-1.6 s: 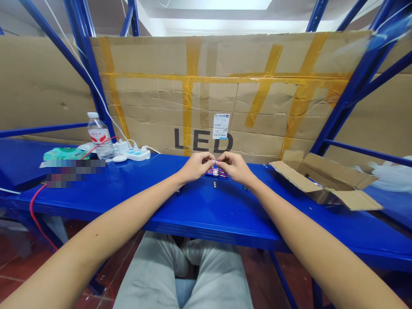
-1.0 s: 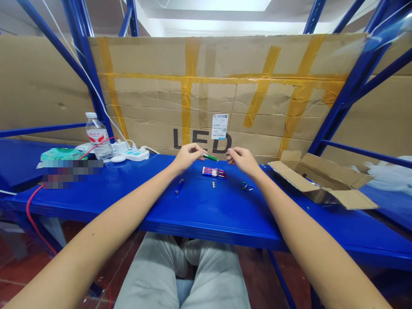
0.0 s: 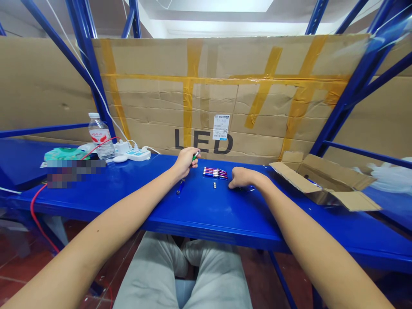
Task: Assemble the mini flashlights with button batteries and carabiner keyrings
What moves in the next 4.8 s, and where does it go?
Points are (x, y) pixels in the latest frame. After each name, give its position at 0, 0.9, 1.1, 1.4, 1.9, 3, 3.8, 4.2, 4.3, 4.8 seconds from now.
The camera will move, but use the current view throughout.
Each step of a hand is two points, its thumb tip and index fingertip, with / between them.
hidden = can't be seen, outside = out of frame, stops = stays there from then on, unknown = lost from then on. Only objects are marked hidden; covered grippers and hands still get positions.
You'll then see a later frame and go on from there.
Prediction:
green mini flashlight: (195, 156) (208, 164) (210, 166) (212, 167) (214, 164) (216, 165) (212, 161) (224, 175) (223, 175) (215, 164)
carabiner keyring: (233, 186) (219, 170) (219, 170) (220, 170) (219, 168) (220, 170) (220, 176) (221, 180) (221, 180) (224, 177)
left hand: (201, 151)/(199, 151) (215, 167)/(213, 168) (216, 169)/(213, 169) (218, 171)/(216, 167) (216, 168)/(219, 154) (216, 169)/(216, 165) (219, 164)/(214, 165) (216, 164)/(212, 169) (216, 163)/(212, 169) (203, 144)/(209, 156)
right hand: (232, 186)/(236, 184) (217, 166)/(220, 172) (218, 166)/(216, 171) (221, 164)/(214, 166) (220, 160)/(213, 161) (218, 164)/(219, 168) (220, 168)/(215, 167) (217, 169)/(215, 173) (218, 170)/(218, 173) (219, 169)/(220, 173)

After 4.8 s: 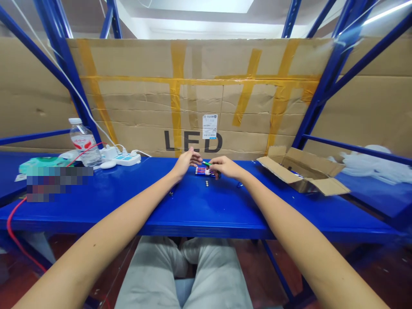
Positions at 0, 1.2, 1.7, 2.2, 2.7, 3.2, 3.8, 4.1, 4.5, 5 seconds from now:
left hand: (194, 145)/(201, 156) (181, 142)/(200, 152) stops

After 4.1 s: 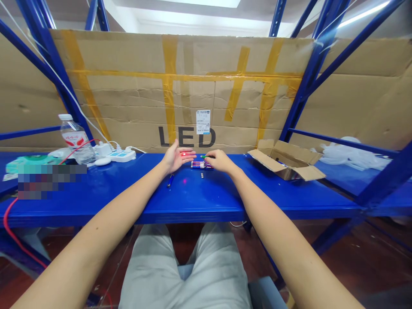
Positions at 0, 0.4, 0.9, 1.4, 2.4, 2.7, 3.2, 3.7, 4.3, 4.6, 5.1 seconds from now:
left hand: (177, 139)/(193, 147) (177, 140)/(193, 147) (176, 139)/(192, 146) (176, 139)/(191, 146) (199, 158)/(200, 157) (196, 155)/(197, 156) (195, 152)/(195, 156) (195, 159)/(194, 161) (195, 159)/(196, 160) (185, 158)/(185, 158) (177, 177)/(177, 173)
right hand: (206, 158)/(206, 164) (207, 158)/(205, 162) (207, 159)/(206, 164) (206, 161)/(205, 165) (203, 163)/(198, 156) (208, 157)/(205, 155) (206, 156)/(207, 158) (204, 159)/(205, 161) (206, 157)/(205, 162) (209, 155)/(207, 159) (203, 155)/(202, 161)

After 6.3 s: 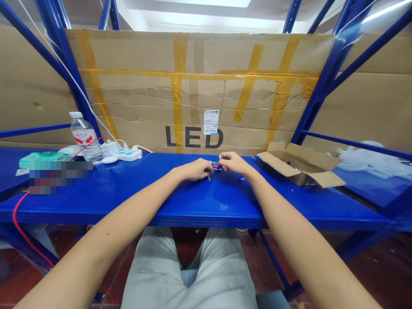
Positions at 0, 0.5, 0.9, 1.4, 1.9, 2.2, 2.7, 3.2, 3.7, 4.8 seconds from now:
silver button battery: (209, 175) (207, 173) (211, 163) hidden hidden hidden hidden hidden hidden hidden
left hand: (207, 174)/(212, 177) (203, 175)/(204, 177) (212, 163)/(214, 164) (212, 166)/(216, 167) (205, 177)/(213, 180) (210, 176)/(211, 177) (214, 170)/(212, 169) (214, 168)/(215, 166) stops
right hand: (220, 163)/(222, 164) (216, 172)/(214, 169) (213, 173)/(212, 171) (214, 171)/(212, 172) (219, 173)/(210, 171) (218, 173)/(211, 172) (215, 168)/(211, 168) (218, 167)/(214, 167) (216, 168)/(215, 167) (216, 167)/(216, 165)

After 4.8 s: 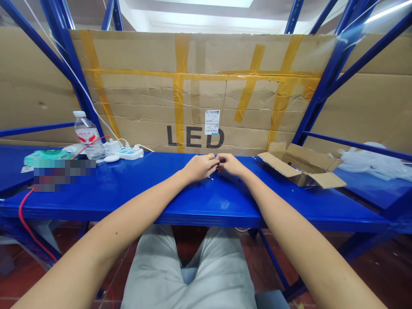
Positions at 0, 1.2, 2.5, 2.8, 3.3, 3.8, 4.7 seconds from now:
blue mini flashlight: (219, 160) (221, 153) (219, 163) (219, 163) (217, 165) (217, 165) (211, 164)
small flashlight end cap: hidden hidden hidden hidden hidden (195, 172) (205, 162)
silver button battery: (212, 179) (212, 179) hidden (211, 179) (211, 164) hidden hidden
left hand: (216, 166)/(218, 164) (208, 177)/(210, 179) (211, 178)/(214, 178) (212, 180)/(212, 181) (213, 164)/(213, 165) (197, 173)/(194, 173) (205, 164)/(205, 165)
right hand: (217, 167)/(217, 165) (215, 158)/(214, 158) (217, 168)/(213, 166) (216, 168)/(213, 167) (213, 172)/(212, 172) (213, 170)/(212, 171) (212, 168)/(209, 167)

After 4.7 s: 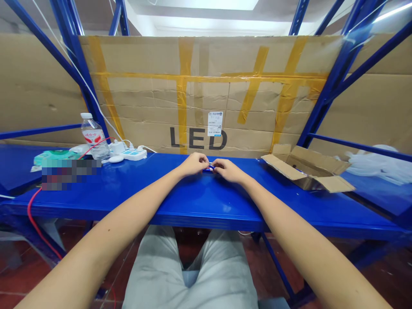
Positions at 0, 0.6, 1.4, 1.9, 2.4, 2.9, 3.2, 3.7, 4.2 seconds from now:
blue mini flashlight: (214, 166) (217, 164) (217, 162) (218, 164) (218, 164) (218, 162) (218, 163) (222, 168) (219, 167)
left hand: (208, 165)/(208, 167) (211, 164)/(210, 166) (212, 163)/(211, 165) (212, 165)/(212, 166) (212, 164)/(212, 167) (214, 164)/(212, 166) (214, 165)/(213, 166) (219, 168)/(222, 170) (217, 167)/(219, 168)
right hand: (215, 169)/(211, 169) (214, 166)/(214, 166) (216, 162)/(212, 165) (216, 165)/(214, 166) (216, 165)/(218, 165) (217, 164)/(214, 166) (216, 163)/(215, 169) (221, 167)/(221, 171) (218, 172)/(220, 165)

